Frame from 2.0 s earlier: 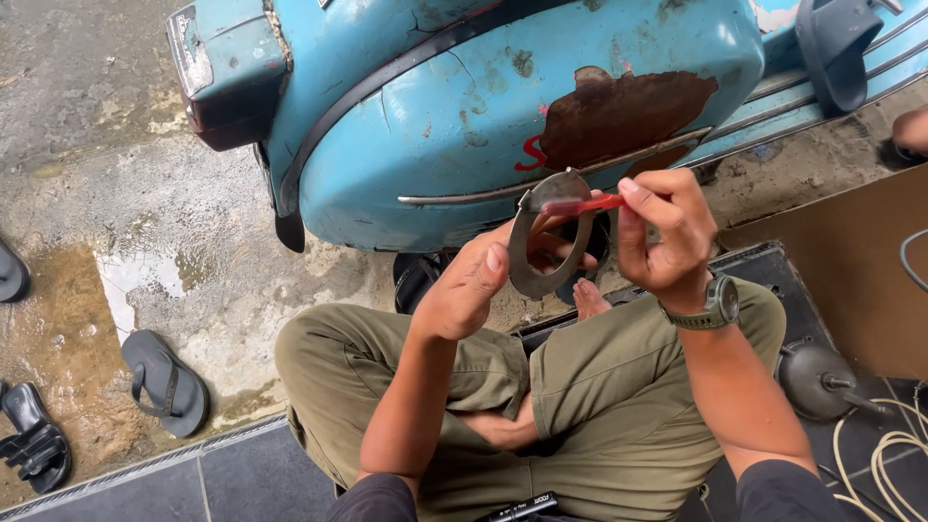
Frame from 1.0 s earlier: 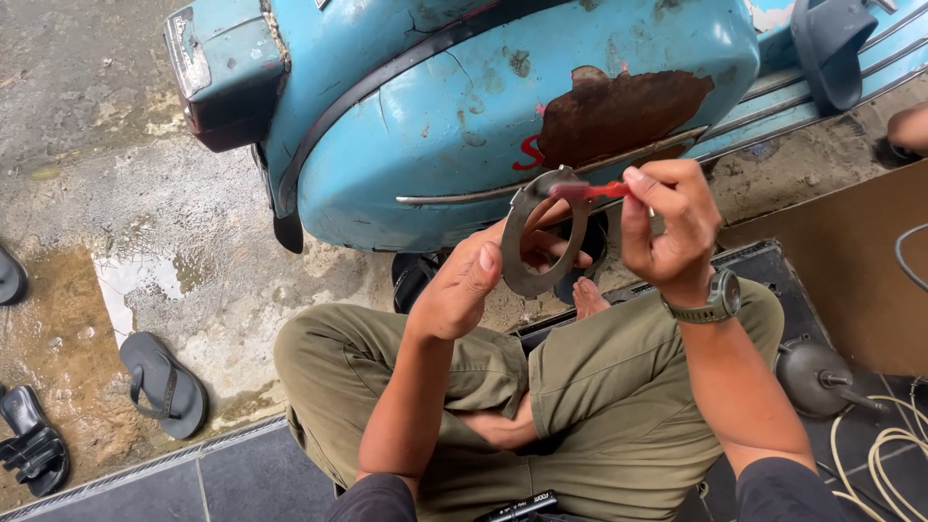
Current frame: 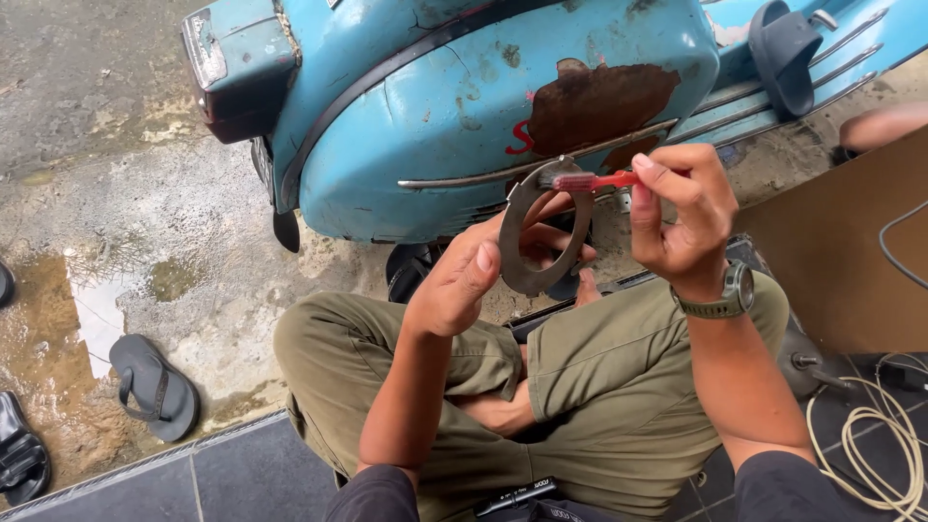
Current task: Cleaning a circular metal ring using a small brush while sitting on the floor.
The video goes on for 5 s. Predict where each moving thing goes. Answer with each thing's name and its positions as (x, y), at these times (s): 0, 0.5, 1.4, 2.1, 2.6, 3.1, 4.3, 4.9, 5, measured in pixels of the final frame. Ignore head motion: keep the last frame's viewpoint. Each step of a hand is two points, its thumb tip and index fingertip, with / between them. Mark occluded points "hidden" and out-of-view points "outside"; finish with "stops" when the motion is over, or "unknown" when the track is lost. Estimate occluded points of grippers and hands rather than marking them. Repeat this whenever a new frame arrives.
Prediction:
gray metal ring with tabs: (547, 228) (559, 254) (493, 259) (506, 206) (510, 182) (504, 191) (513, 208) (519, 217) (513, 218)
red toothbrush: (612, 180) (616, 219) (541, 204) (551, 164) (562, 142) (564, 152) (582, 178) (579, 186) (587, 179)
left hand: (495, 249)/(566, 189) (500, 279)/(589, 223) (413, 276)/(499, 202) (428, 214)/(520, 163) (437, 183)/(517, 138) (430, 200)/(516, 148) (430, 226)/(527, 157) (440, 224)/(539, 176) (436, 236)/(524, 177)
right hand: (639, 182)/(629, 158) (653, 217)/(636, 193) (582, 199)/(570, 179) (594, 152)/(585, 136) (601, 132)/(593, 119) (602, 141)/(594, 127) (614, 177)/(612, 158) (610, 180)/(618, 170) (617, 176)/(627, 169)

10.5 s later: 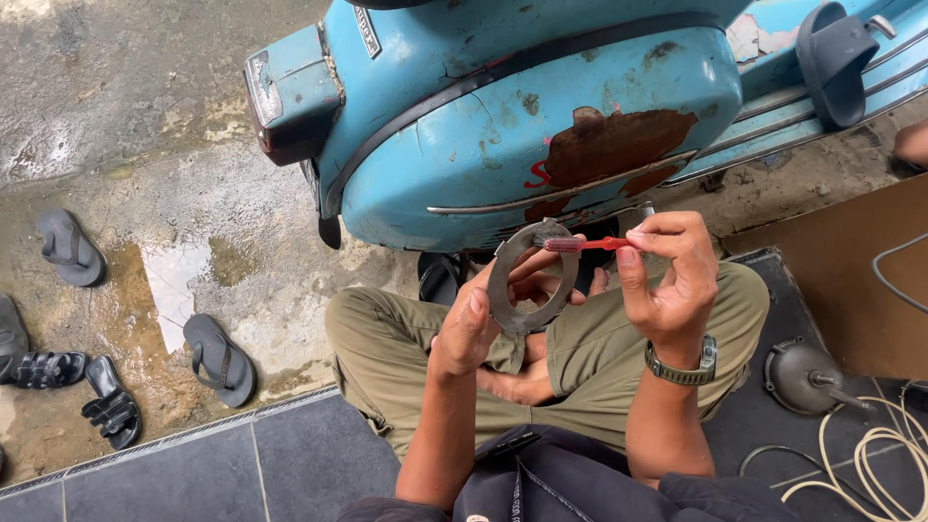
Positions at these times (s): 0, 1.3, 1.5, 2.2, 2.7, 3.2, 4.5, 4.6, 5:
red toothbrush: (600, 244) (600, 244) (600, 244) (593, 246) (597, 241) (582, 251) (604, 233) (594, 248) (603, 235)
left hand: (475, 294)/(543, 228) (478, 292)/(548, 226) (478, 293)/(546, 227) (476, 289)/(551, 228) (471, 289)/(541, 223) (469, 286)/(547, 233) (487, 312)/(547, 244) stops
right hand: (621, 248)/(628, 238) (620, 247)/(626, 240) (620, 247)/(625, 239) (615, 248)/(619, 238) (617, 242)/(622, 232) (606, 252)/(609, 240) (623, 240)/(626, 231) (610, 250)/(614, 240) (622, 241)/(624, 232)

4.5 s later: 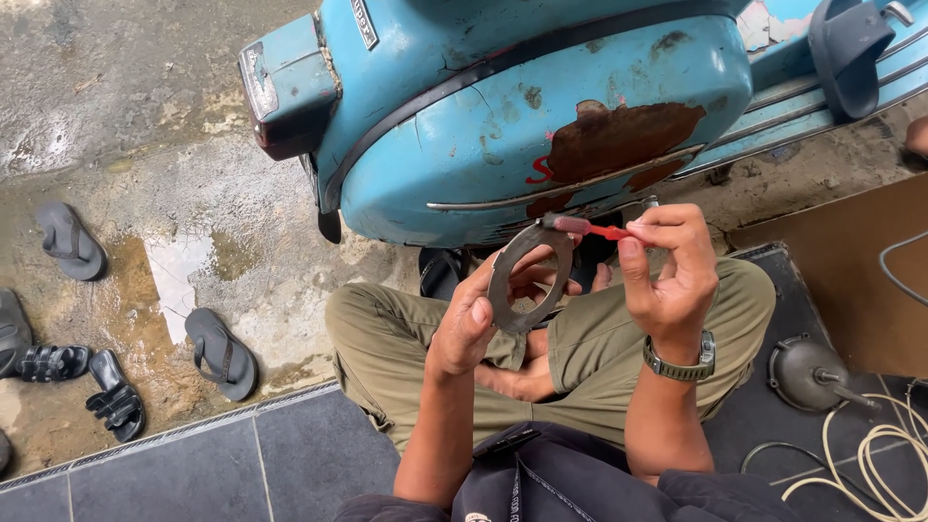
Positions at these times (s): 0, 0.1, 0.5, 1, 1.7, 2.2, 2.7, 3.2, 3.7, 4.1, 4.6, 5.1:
red toothbrush: (605, 231) (595, 246) (604, 232) (604, 237) (606, 237) (607, 238) (609, 242) (613, 234) (612, 229) (596, 252) (624, 220) (589, 259)
right hand: (624, 238)/(627, 228) (611, 247)/(615, 237) (623, 238)/(626, 229) (620, 243)/(623, 231) (622, 243)/(625, 231) (623, 243)/(626, 231) (624, 247)/(630, 236) (630, 239)/(633, 228) (631, 239)/(634, 227) (615, 252)/(620, 241) (644, 231)/(651, 223) (615, 258)/(619, 245)

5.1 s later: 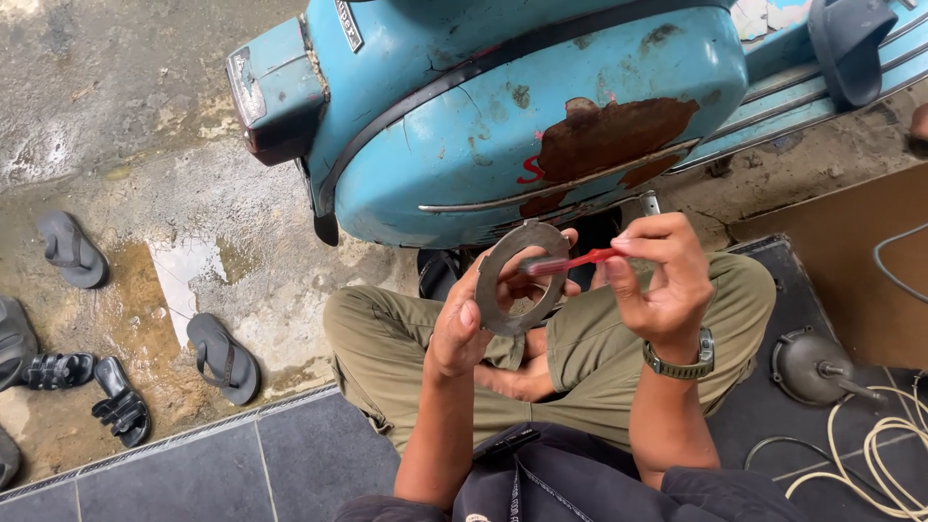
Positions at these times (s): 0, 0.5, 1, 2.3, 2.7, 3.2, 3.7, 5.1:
gray metal ring with tabs: (522, 278) (516, 277) (517, 280) (506, 274) (499, 276) stops
red toothbrush: (584, 258) (612, 231) (593, 249) (586, 251) (594, 238) (604, 249) (607, 223) (607, 248)
left hand: (465, 316)/(545, 237) (460, 309)/(537, 242) (453, 313)/(536, 233) (440, 302)/(523, 244) (431, 309)/(509, 229) (430, 313)/(519, 238) (435, 314)/(510, 239) (455, 322)/(535, 225)
right hand: (610, 257)/(615, 244) (630, 232)/(635, 221) (607, 249)/(612, 234) (597, 248)/(608, 234) (603, 234)/(612, 226) (612, 247)/(618, 236) (618, 225)/(621, 217) (620, 251)/(619, 235)

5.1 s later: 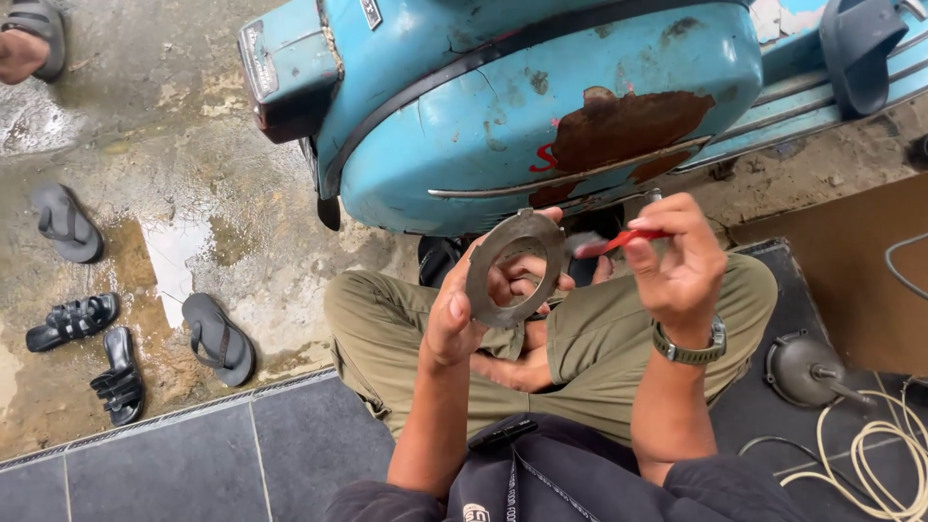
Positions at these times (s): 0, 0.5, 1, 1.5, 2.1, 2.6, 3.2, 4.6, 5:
red toothbrush: (618, 241) (617, 224) (607, 250) (625, 236) (607, 249) (604, 254) (608, 242) (609, 233) (596, 254)
left hand: (468, 304)/(548, 214) (465, 310)/(546, 218) (451, 315)/(525, 223) (448, 307)/(504, 200) (428, 292)/(494, 188) (431, 284)/(493, 187) (437, 291)/(498, 191) (459, 309)/(518, 200) (467, 313)/(513, 199)
right hand: (631, 244)/(630, 229) (624, 226)/(624, 216) (612, 251)/(614, 231) (637, 234)/(633, 223) (612, 249)/(612, 236) (612, 248)/(615, 237) (615, 241)/(617, 231) (618, 233)/(621, 225) (607, 251)/(611, 237)

